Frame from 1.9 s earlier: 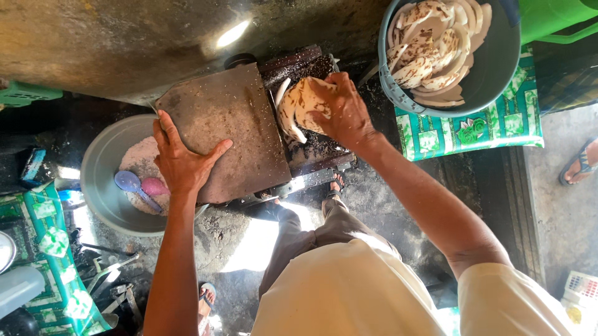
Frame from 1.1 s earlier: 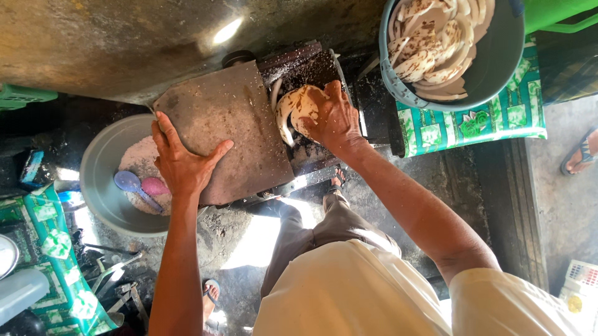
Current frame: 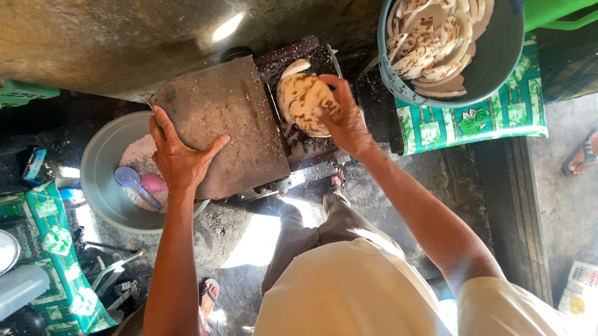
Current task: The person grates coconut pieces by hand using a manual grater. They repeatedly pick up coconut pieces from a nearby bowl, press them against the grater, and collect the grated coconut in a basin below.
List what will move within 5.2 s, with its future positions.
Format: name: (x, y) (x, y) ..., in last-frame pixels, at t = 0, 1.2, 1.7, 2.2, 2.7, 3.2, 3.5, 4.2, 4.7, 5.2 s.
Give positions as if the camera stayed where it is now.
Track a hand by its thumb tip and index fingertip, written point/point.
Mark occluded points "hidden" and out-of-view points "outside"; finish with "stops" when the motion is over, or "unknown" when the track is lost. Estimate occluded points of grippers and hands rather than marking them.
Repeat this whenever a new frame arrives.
large brown-speckled coconut piece: (306, 104) (294, 113) (297, 117) (296, 117) (295, 118) (304, 116) (299, 117) (296, 114) (302, 88) (295, 97)
right hand: (317, 111)/(313, 77) (303, 124)/(310, 96) (303, 122)/(313, 98) (303, 123)/(309, 99) (301, 121)/(304, 100) (317, 118)/(311, 91) (307, 113)/(312, 87) (302, 110)/(297, 90) (309, 79)/(307, 51) (304, 86)/(297, 67)

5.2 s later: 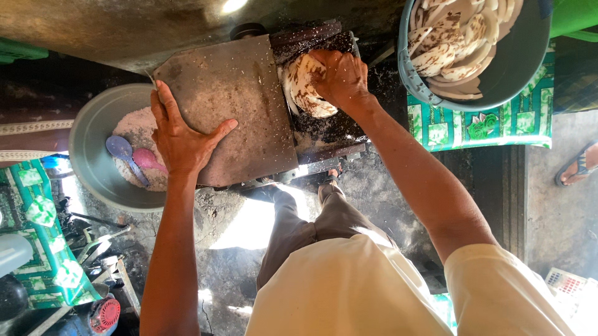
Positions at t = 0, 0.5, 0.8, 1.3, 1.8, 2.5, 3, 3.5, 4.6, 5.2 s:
large brown-speckled coconut piece: (308, 85) (305, 91) (319, 87) (303, 90) (309, 90) (300, 103) (319, 96) (311, 106) (306, 109) (303, 110)
right hand: (319, 73)/(313, 52) (309, 83)/(310, 58) (331, 80)/(323, 53) (303, 73)/(297, 56) (322, 89)/(318, 63) (310, 105)/(309, 83) (322, 79)/(313, 69) (310, 90)/(303, 82) (318, 96)/(311, 97) (315, 99)/(309, 99)

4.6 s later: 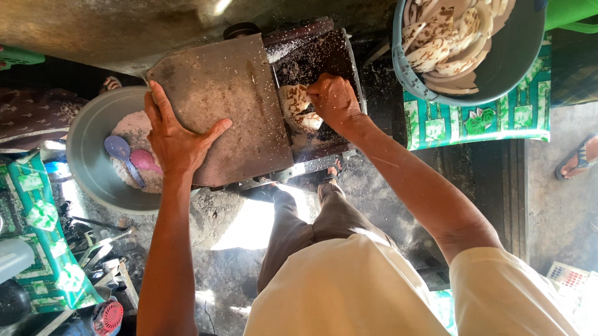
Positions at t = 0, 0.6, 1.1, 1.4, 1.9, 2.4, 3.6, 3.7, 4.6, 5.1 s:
large brown-speckled coconut piece: (301, 107) (298, 108) (297, 113) (298, 114) (299, 117) (296, 113) (300, 94) (300, 92) (294, 97) (293, 100)
right hand: (312, 94)/(305, 96) (310, 97)/(304, 98) (304, 97)/(299, 95) (302, 97)/(298, 95) (312, 116)/(313, 119) (311, 112)/(314, 116) (309, 102)/(302, 82) (307, 100)/(304, 83) (301, 101)/(299, 93) (303, 100)/(299, 97)

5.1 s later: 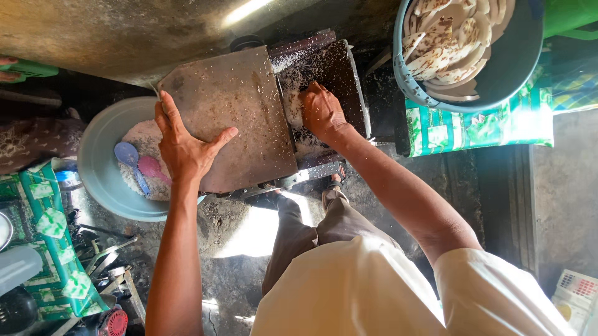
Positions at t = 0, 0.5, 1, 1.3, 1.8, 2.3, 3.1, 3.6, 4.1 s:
rounded brown-speckled coconut piece: (436, 48) (436, 48) (436, 48) (436, 48) (436, 48) (454, 45) (458, 41) (389, 94) (323, 129)
curved white coconut strip: hidden hidden hidden hidden hidden hidden hidden (372, 58) (288, 84)
left hand: (237, 131)/(162, 91) (237, 131)/(164, 91) (237, 130)/(163, 90) (236, 131)/(163, 90) (235, 133)/(165, 89) (232, 132)/(168, 92) (228, 131)/(167, 91) (317, 97)/(295, 54) (310, 91)/(285, 89)
right hand: (307, 108)/(303, 105) (302, 108)/(299, 99) (302, 111)/(294, 111) (302, 109)/(295, 112) (297, 111)/(296, 111) (430, 60)/(424, 40) (484, 36)/(473, 20) (427, 82)/(400, 62) (337, 123)/(322, 101)

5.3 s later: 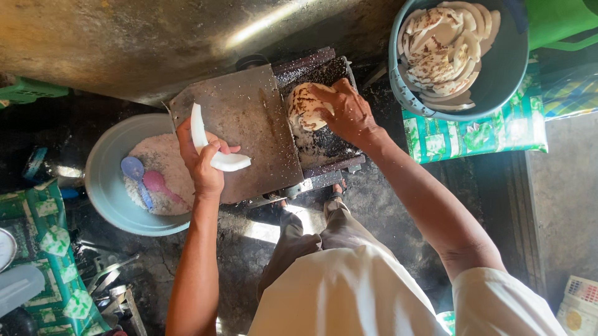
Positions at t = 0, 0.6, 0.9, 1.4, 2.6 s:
rounded brown-speckled coconut piece: (310, 105) (305, 108) (307, 99) (315, 126) (311, 127)
right hand: (322, 110)/(310, 87) (309, 109)/(299, 90) (325, 102)/(310, 75) (330, 126)/(316, 105) (319, 129)/(319, 111)

